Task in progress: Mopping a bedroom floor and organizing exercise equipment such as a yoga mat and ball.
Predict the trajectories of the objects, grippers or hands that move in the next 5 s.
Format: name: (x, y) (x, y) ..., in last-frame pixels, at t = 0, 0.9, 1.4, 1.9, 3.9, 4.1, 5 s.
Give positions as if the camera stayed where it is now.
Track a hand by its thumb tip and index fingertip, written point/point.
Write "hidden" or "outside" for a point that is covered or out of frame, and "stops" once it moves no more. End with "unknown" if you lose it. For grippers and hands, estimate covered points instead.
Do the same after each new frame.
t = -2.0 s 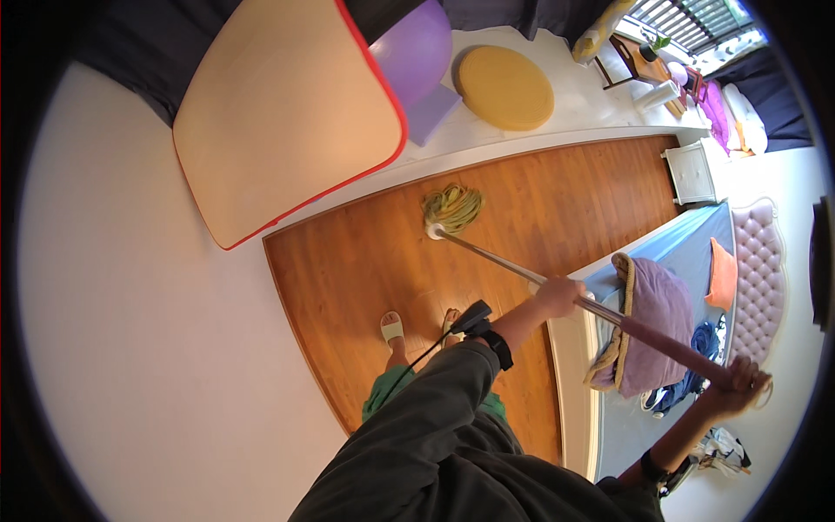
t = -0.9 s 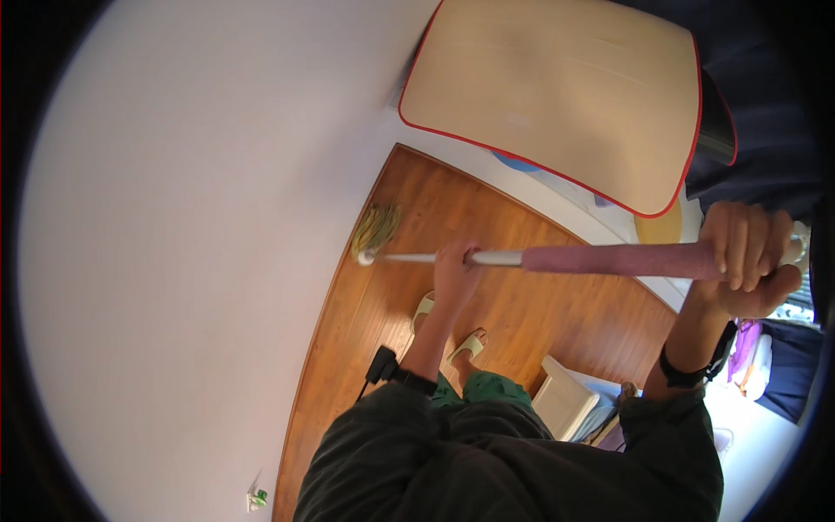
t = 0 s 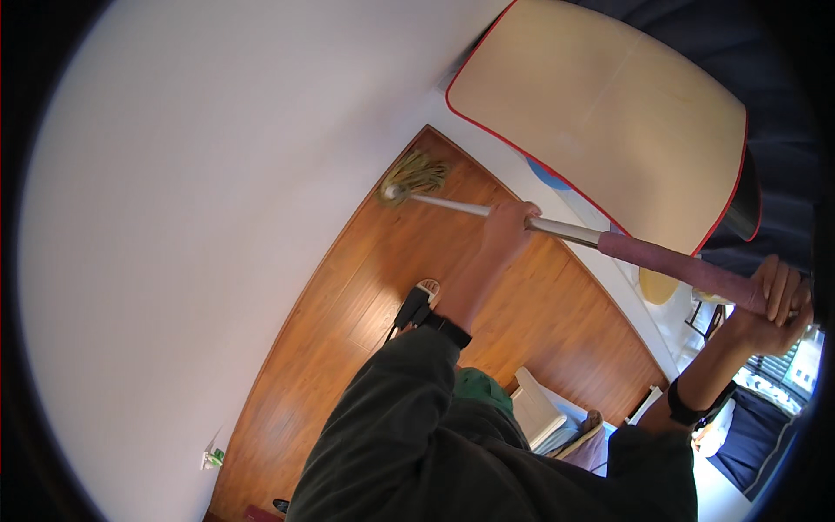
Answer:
string mop with pink grip: (496, 213) (413, 329) (534, 249) (417, 335) (338, 486) (372, 497) (513, 448)
left hand: (524, 228)/(535, 215) (437, 309)/(438, 294) (568, 264)/(563, 242) (469, 324)/(463, 313) (342, 454)/(341, 449) (359, 447)/(364, 440) (518, 423)/(523, 419)
right hand: (807, 303)/(788, 309) (720, 372)/(698, 363) (748, 456)/(731, 449) (730, 345)/(705, 352) outside outside outside

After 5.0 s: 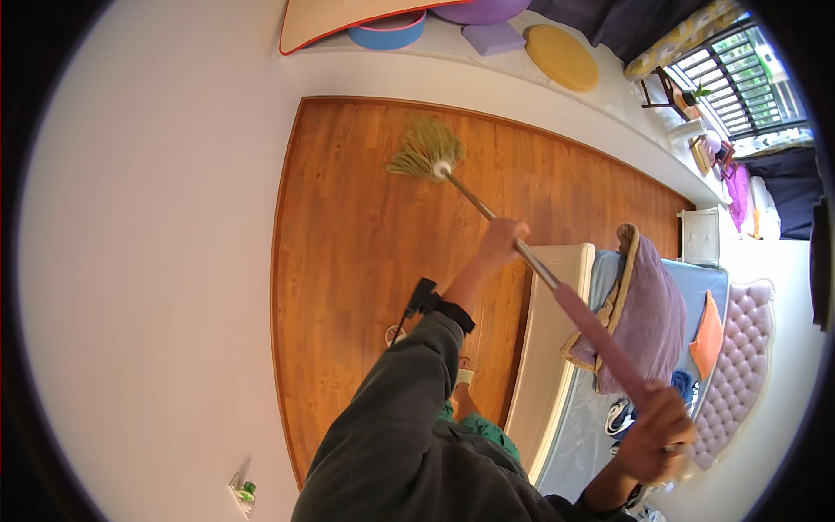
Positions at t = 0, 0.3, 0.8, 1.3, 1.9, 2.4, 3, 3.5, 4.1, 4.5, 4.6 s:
string mop with pink grip: (502, 228) (504, 299) (397, 432) (530, 431) (528, 471) outside outside outside outside outside outside
left hand: (523, 245)/(525, 236) (532, 316)/(530, 307) (399, 410)/(399, 400) (518, 382)/(524, 375) (553, 458)/(548, 452) (394, 495)/(392, 491) (517, 496)/(526, 494) outside outside (391, 520)/(390, 518) (399, 508)/(397, 505)
right hand: (675, 451)/(655, 444) (781, 414)/(752, 431) (572, 466)/(576, 456) outside/(664, 518) outside outside outside outside outside outside outside

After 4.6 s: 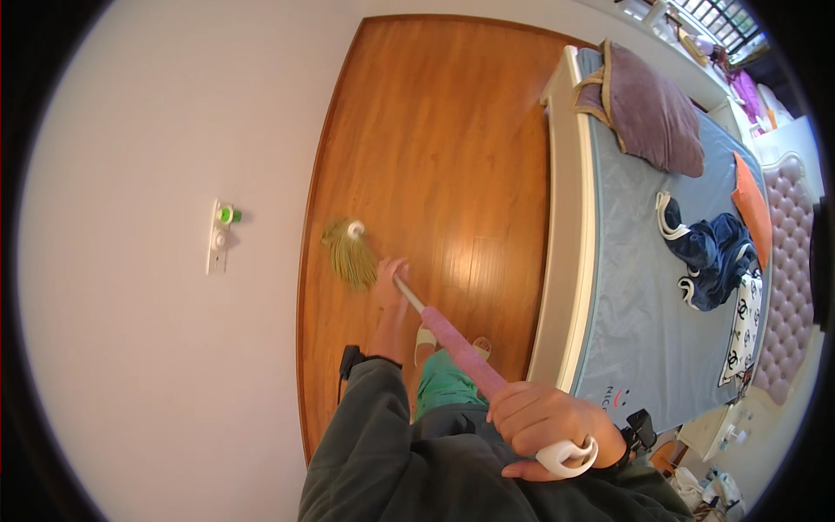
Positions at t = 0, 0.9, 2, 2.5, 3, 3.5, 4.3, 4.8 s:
string mop with pink grip: (394, 277) (546, 173) (452, 490) (464, 409) outside outside (655, 507) (692, 481)
left hand: (405, 267)/(402, 261) (534, 214)/(539, 212) (418, 489)/(423, 490) (428, 357)/(430, 358) (457, 513)/(460, 515) (546, 521)/outside (633, 488)/(633, 489) (674, 465)/(675, 467)
right hand: (502, 469)/(538, 449) (619, 309)/(619, 324) outside outside outside outside outside outside

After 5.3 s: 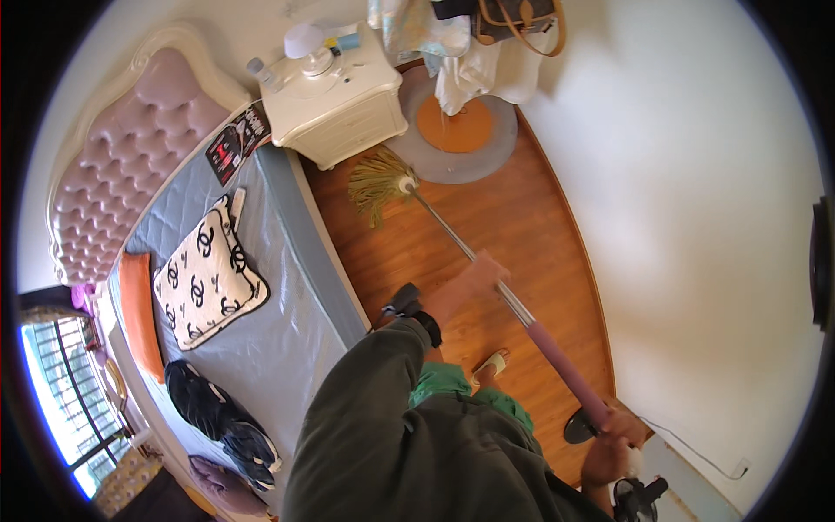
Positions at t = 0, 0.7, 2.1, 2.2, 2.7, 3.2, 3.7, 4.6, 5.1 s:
string mop with pink grip: (483, 268) (500, 300) (633, 404) (630, 440) (613, 453) (615, 322) (624, 422) (568, 457) (547, 451)
left hand: (498, 291)/(503, 286) (516, 327)/(518, 319) (598, 416)/(602, 417) (598, 455)/(603, 456) (587, 472)/(590, 467) (566, 319)/(574, 318) (577, 401)/(584, 403) (539, 455)/(543, 451) (502, 420)/(508, 417)
right hand: (627, 436)/(619, 437) (659, 417)/(647, 427) outside outside outside (632, 449)/(623, 450) (623, 521)/outside outside outside

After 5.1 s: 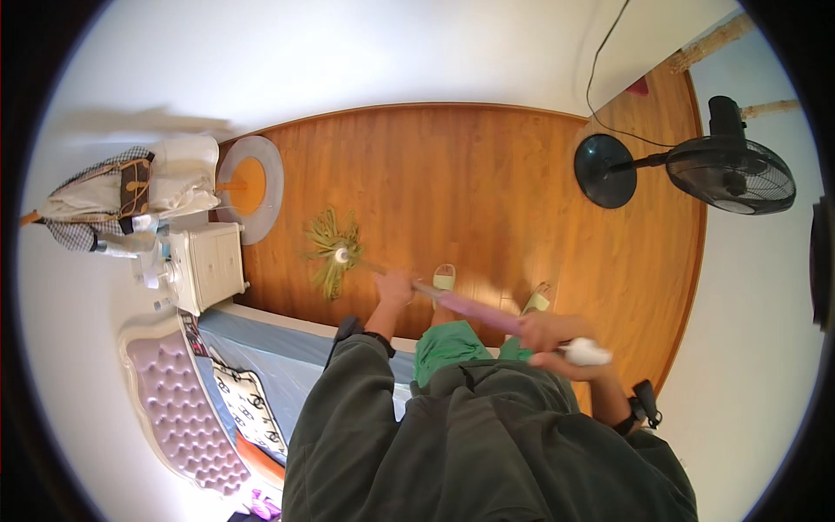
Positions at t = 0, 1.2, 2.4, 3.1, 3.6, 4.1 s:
string mop with pink grip: (402, 281) (539, 309) (690, 332) (643, 392) (737, 327) (733, 287)
left hand: (415, 289)/(419, 279) (559, 313)/(560, 307) (674, 307)/(676, 302) (621, 356)/(623, 351) (709, 303)/(712, 296) (745, 299)/(739, 296)
right hand: (535, 362)/(554, 360) (743, 370)/(729, 386) (778, 428)/(771, 430) (744, 435)/(751, 416) unknown

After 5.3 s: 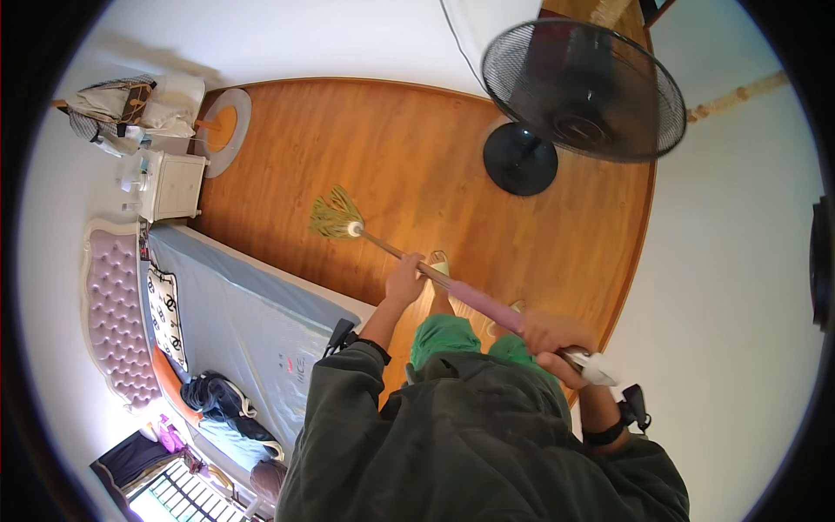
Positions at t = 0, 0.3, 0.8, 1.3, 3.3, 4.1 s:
string mop with pink grip: (411, 262) (556, 312) (640, 288) (504, 254) (713, 255) (690, 238)
black pedestal fan: (553, 132) (553, 132) (553, 132) (553, 132) (494, 106) (387, 106)
left hand: (425, 272)/(420, 258) (556, 309)/(555, 304) (616, 268)/(619, 248) (495, 258)/(490, 251) (733, 286)/(730, 278) (725, 275)/(727, 260)
right hand: (535, 359)/(545, 360) (704, 443)/(702, 429) (642, 417)/(657, 405) (702, 162)/(699, 163) (493, 106)/(477, 103) (393, 93)/(382, 97)

